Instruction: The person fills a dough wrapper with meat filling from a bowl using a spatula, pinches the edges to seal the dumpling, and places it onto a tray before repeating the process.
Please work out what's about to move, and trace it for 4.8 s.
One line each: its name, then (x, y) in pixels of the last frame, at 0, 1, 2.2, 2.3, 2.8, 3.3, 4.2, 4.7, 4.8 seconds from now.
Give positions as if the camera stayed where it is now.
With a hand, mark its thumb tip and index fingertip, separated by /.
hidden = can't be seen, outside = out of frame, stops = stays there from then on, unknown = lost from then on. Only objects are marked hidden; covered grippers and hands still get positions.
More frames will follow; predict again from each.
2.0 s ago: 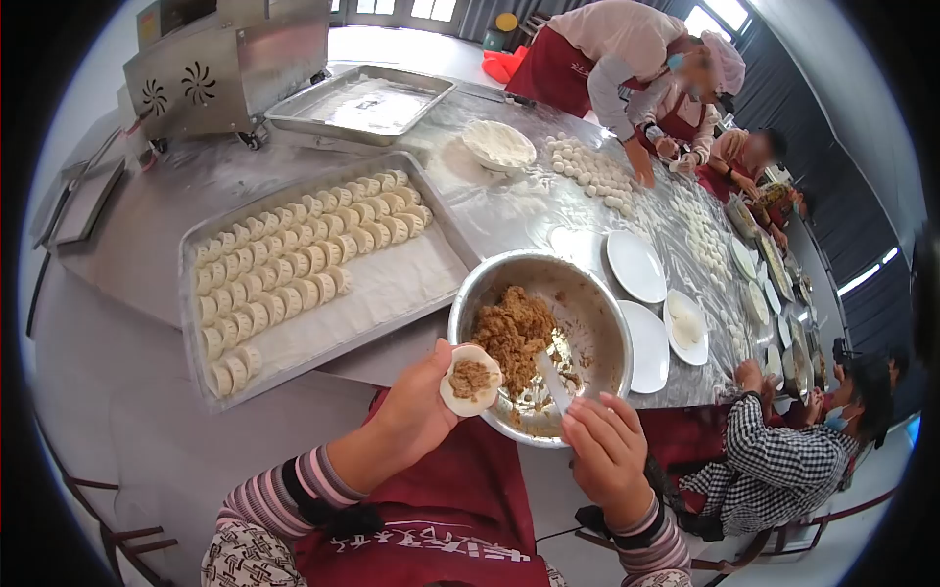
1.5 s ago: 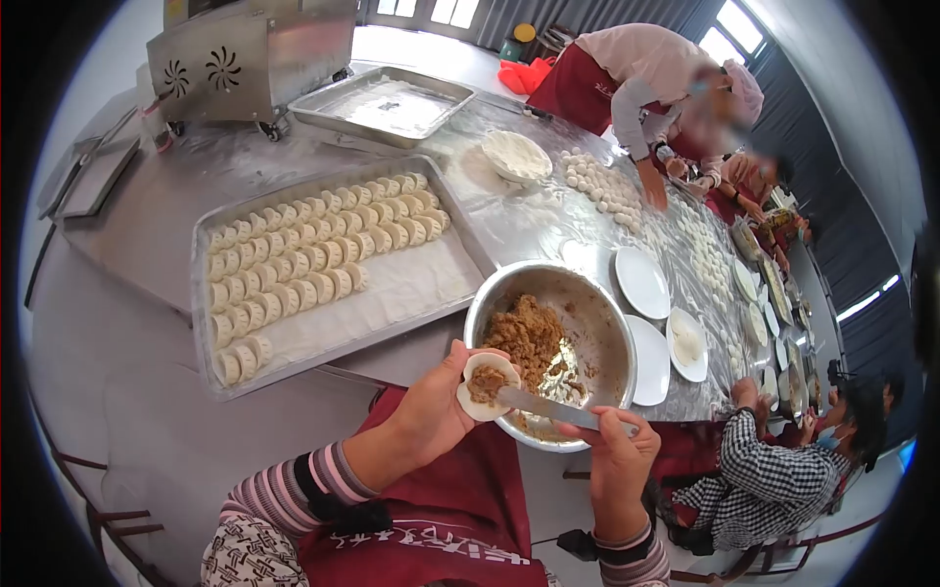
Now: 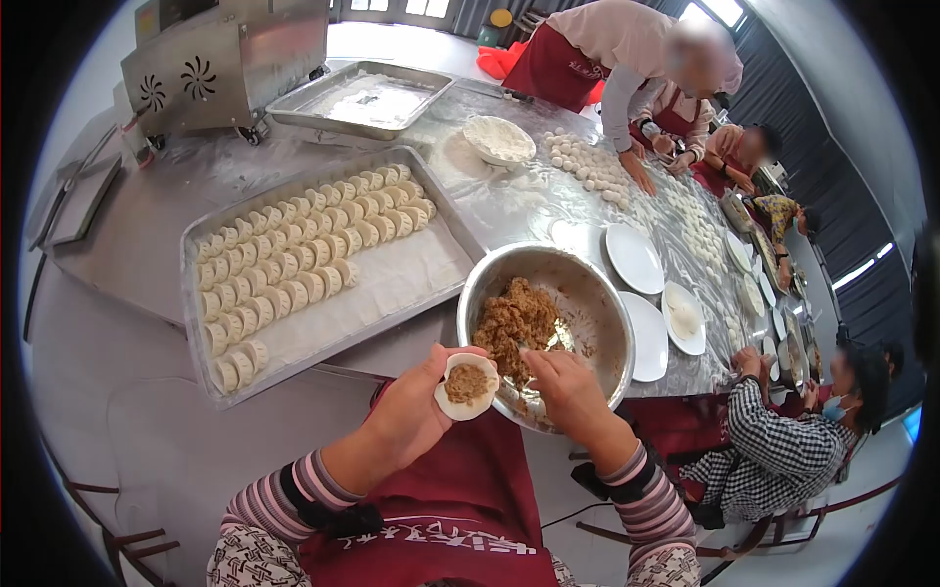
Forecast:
round dumpling wrapper: (467, 386) (463, 440) (460, 443) (458, 445) (461, 440) (468, 447) (467, 444) (477, 453) (478, 456)
left hand: (438, 345)/(484, 355) (472, 456)/(475, 405) (471, 456)/(475, 425) (471, 456)/(478, 428) (470, 451)/(474, 421) (469, 456)/(481, 428) (470, 453)/(481, 422) (461, 450)/(483, 429) (465, 459)/(491, 439)
right hand: (541, 383)/(529, 358) (492, 452)/(508, 426) (484, 449)/(489, 435) (483, 451)/(489, 438) (485, 452)/(496, 440) (482, 452)/(494, 441) (483, 456)/(499, 449) stops

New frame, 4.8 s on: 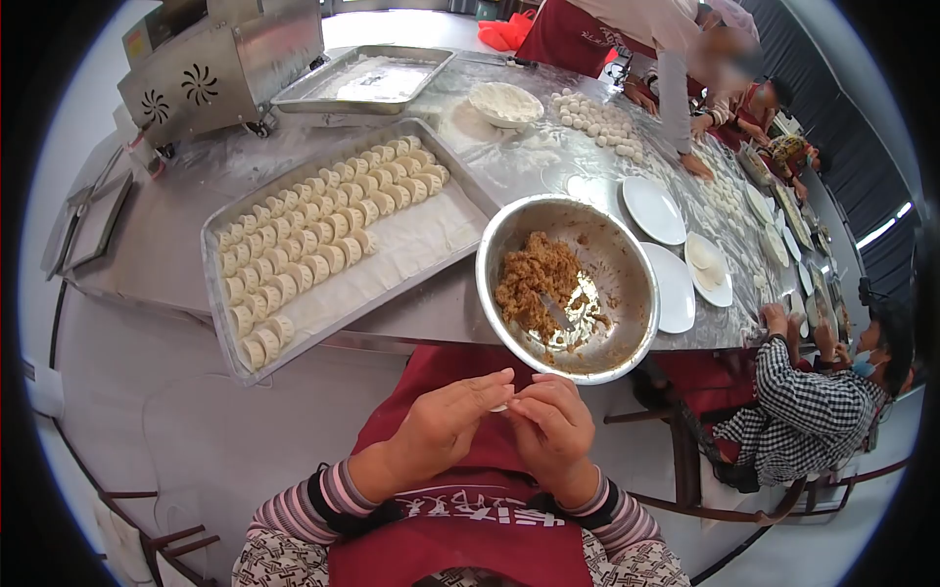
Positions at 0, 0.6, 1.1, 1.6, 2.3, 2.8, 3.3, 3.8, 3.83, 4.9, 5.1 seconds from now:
round dumpling wrapper: (499, 405) (491, 400) (494, 392) (481, 395) (472, 393) (466, 391) (462, 384) (473, 380) (475, 380) (491, 373) (493, 373)
left hand: (487, 410)/(512, 387) (475, 408)/(504, 364) (494, 417)/(503, 362) (487, 407)/(489, 355) (478, 403)/(493, 376) (478, 402)/(488, 366) (480, 394)/(481, 361) (487, 388)/(486, 349) (487, 388)/(487, 349) (517, 382)/(510, 351) (516, 387)/(511, 349)
right hand: (507, 406)/(519, 402) (503, 405)/(507, 395) (500, 401)/(508, 393) (486, 407)/(483, 398) (453, 411)/(447, 388) (451, 411)/(442, 376) (449, 402)/(451, 378) (461, 392)/(465, 363) (463, 393)/(467, 363) (496, 384)/(508, 347) (503, 375)/(511, 346)

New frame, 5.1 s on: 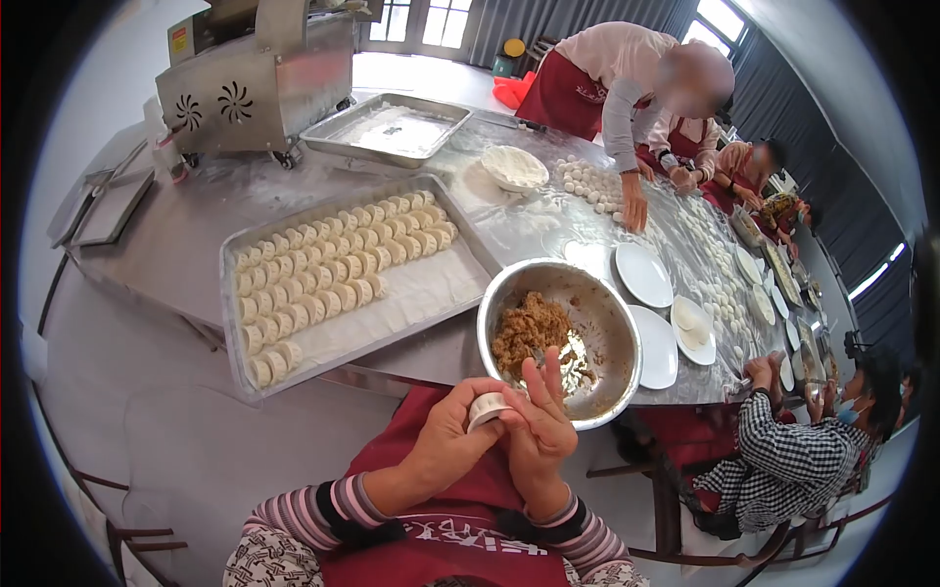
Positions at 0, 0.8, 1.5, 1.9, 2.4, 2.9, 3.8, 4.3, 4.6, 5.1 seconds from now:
round dumpling wrapper: (489, 409) (480, 414) (448, 423) hidden hidden hidden (307, 349) stops
left hand: (509, 423)/(506, 391) (449, 376)/(504, 390) (428, 371)/(481, 392) (403, 362)/(461, 395) (372, 362)/(421, 380) (305, 361)/(356, 379) (308, 405)/(344, 421) (319, 414)/(352, 427) (363, 417)/(392, 429) (504, 394)/(518, 409)
right hand: (498, 411)/(507, 387) (481, 419)/(487, 395) (451, 435)/(442, 417) (428, 434)/(417, 419) (396, 432)/(382, 427) (345, 424)/(325, 394) (303, 338)/(312, 334) (314, 343)/(317, 331) (442, 434)/(439, 412) (646, 407)/(649, 405)

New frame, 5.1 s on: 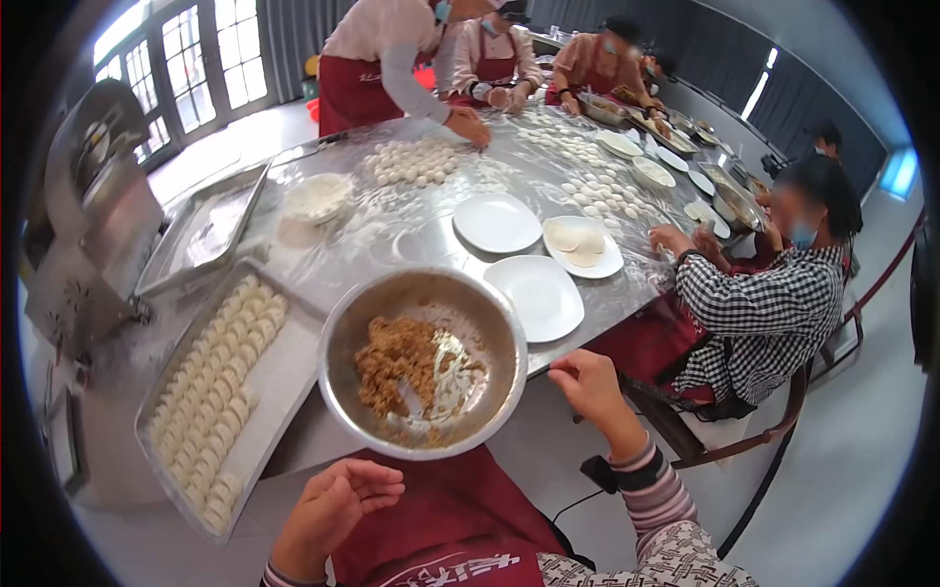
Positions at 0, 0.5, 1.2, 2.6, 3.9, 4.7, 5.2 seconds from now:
flat metal spatula: (411, 399) (411, 399) (411, 399) (411, 399) (411, 399) (366, 395) (396, 404)
round dumpling wrapper: hidden (498, 306) hidden (421, 390) (380, 412) (362, 460) (363, 463)
left hand: (341, 478)/(381, 472) (348, 445)/(376, 439) (369, 444)/(400, 429) (384, 405)/(397, 391) (360, 423)/(355, 408) (328, 457)/(332, 450) (325, 456)/(332, 440)
right hand: (553, 373)/(556, 368) (581, 286)/(582, 286) (504, 334)/(499, 313) (407, 396)/(410, 391) (439, 377)/(427, 353) (377, 406)/(366, 396) (386, 409)/(376, 403)

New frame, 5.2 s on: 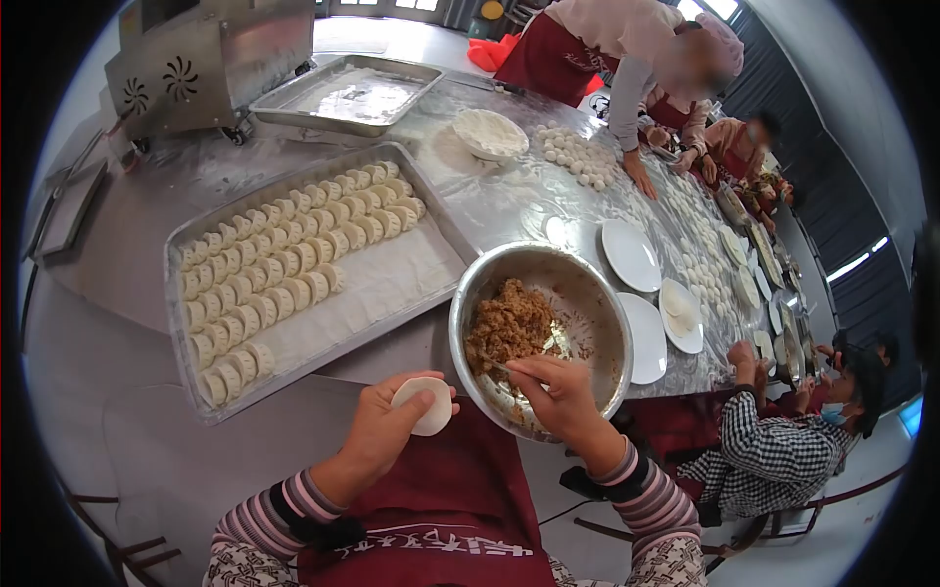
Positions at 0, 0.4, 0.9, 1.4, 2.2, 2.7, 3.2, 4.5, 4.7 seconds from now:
flat metal spatula: (521, 374) (533, 370) (530, 391) (539, 393) (527, 383) (475, 421) (468, 408) (536, 369) (525, 369)
round dumpling wrapper: (423, 405) (425, 400) (475, 381) (433, 374) (442, 386) (451, 385) (449, 384) (438, 408) (443, 422)
left hand: (433, 393)/(441, 378) (426, 378)/(445, 381) (437, 337)/(491, 355) (397, 338)/(445, 345) (406, 350)/(456, 357) (408, 349)/(463, 355) (402, 348)/(460, 350) (405, 370)/(456, 382) (410, 379)/(464, 390)
right hand: (518, 376)/(511, 365) (559, 365)/(546, 363) (576, 409)/(567, 399) (557, 413)/(558, 398) (581, 397)/(568, 389) (497, 486)/(497, 477) (484, 471)/(485, 459) (550, 385)/(546, 378) (533, 386)/(525, 375)

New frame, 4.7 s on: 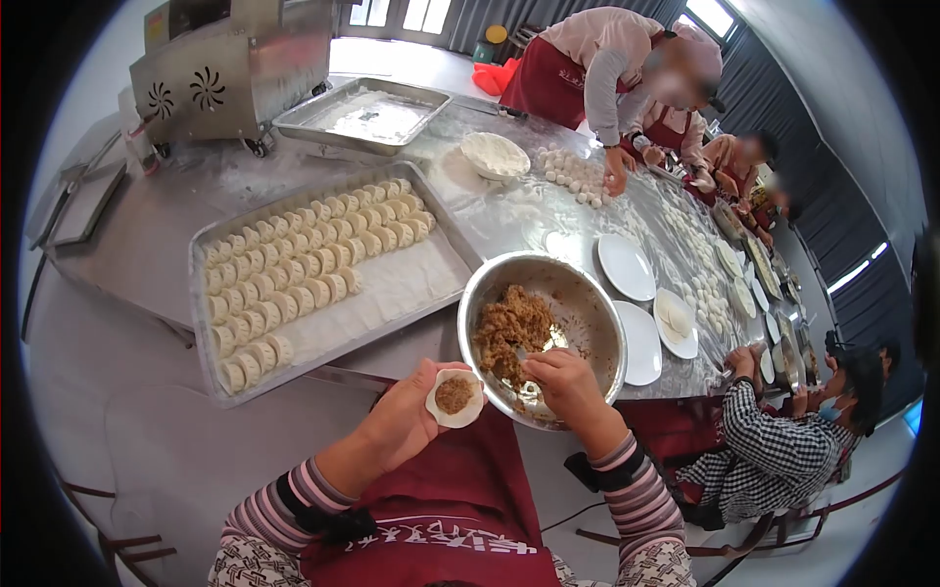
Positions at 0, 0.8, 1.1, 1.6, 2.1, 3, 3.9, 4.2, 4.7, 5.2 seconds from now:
round dumpling wrapper: (454, 398) (461, 414) (443, 417) (448, 424) (449, 424) (452, 424) (451, 423) (459, 427) (461, 423) (454, 418)
left hand: (426, 356)/(473, 371) (467, 420)/(483, 400) (452, 431)/(454, 381) (454, 437)/(460, 405) (457, 435)/(460, 404) (459, 434)/(464, 405) (451, 430)/(459, 406) (454, 430)/(466, 408) (449, 430)/(463, 398) (460, 436)/(463, 399)
right hand: (534, 376)/(527, 365) (474, 433)/(478, 425) (473, 427)/(482, 403) (466, 434)/(469, 411) (474, 430)/(479, 417) (473, 429)/(481, 419) stops

